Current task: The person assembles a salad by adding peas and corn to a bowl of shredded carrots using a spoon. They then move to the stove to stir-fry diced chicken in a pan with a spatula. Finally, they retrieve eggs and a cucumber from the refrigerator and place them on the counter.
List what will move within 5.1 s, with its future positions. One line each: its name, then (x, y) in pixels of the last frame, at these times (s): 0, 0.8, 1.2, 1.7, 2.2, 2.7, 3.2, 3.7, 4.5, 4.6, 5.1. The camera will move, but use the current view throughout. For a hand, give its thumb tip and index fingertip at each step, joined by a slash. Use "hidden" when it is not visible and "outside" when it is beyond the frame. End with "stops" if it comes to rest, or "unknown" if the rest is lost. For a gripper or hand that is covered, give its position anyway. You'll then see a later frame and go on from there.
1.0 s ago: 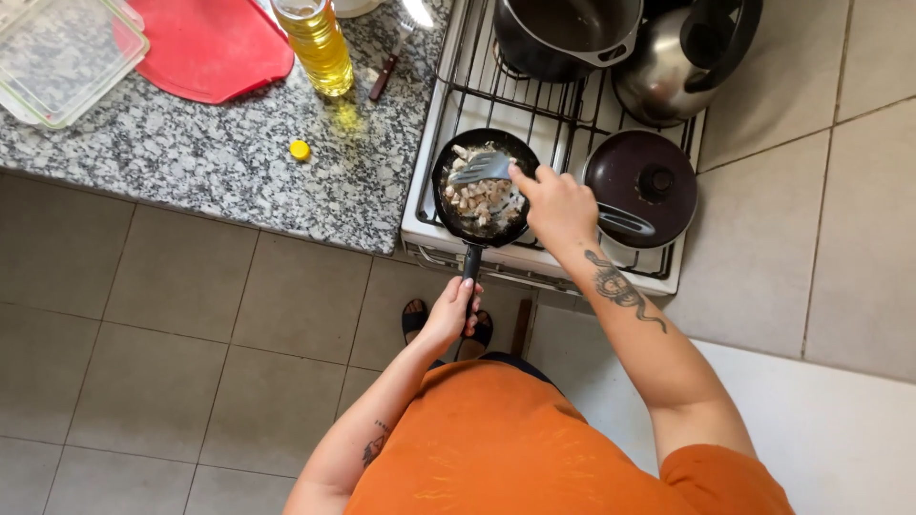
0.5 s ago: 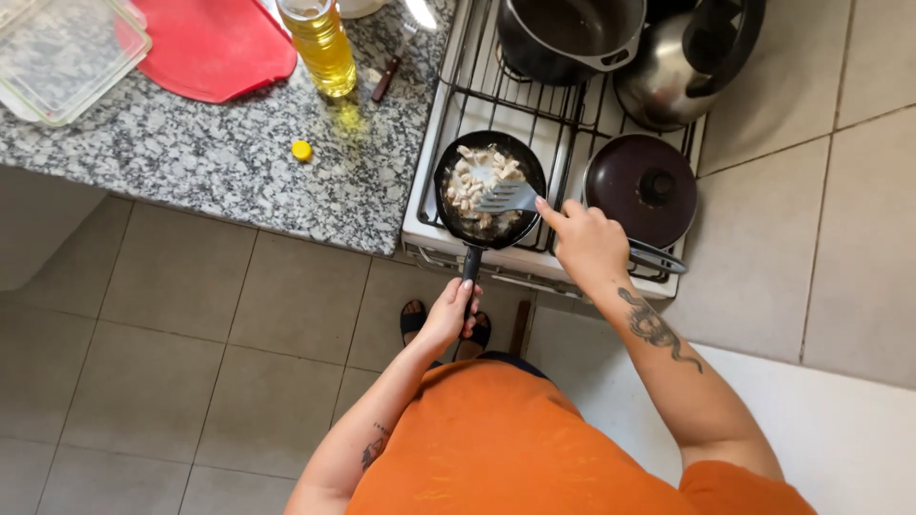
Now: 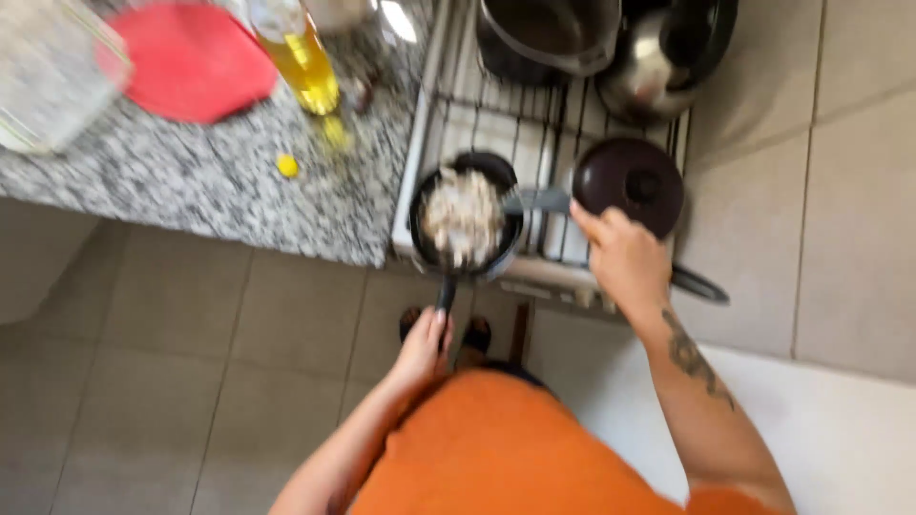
black frying pan with diced chicken: (464, 217) (475, 187) (475, 184) (474, 183) (474, 186) (471, 191) (470, 186) (469, 188) (473, 181) (474, 177) (469, 174)
gray slotted spatula: (608, 233) (574, 184) (578, 229) (575, 218) (566, 218) (529, 185) (570, 246) (577, 204) (582, 179) (609, 180) (618, 173)
left hand: (443, 306)/(452, 320) (454, 279)/(468, 290) (455, 276)/(469, 287) (454, 276)/(467, 287) (451, 279)/(463, 291) (448, 280)/(462, 292) (452, 279)/(465, 290) (454, 279)/(467, 290) (464, 272)/(476, 284) (470, 269)/(477, 282) (404, 398)/(397, 405)
right hand: (592, 232)/(565, 206) (555, 182)/(543, 163) (566, 228)/(545, 203) (560, 216)/(539, 198) (547, 219)/(539, 219) (521, 188)/(492, 186) (562, 252)/(537, 230) (563, 205)/(546, 189) (572, 189)/(566, 162) (600, 186)/(593, 168) (608, 175)/(600, 164)

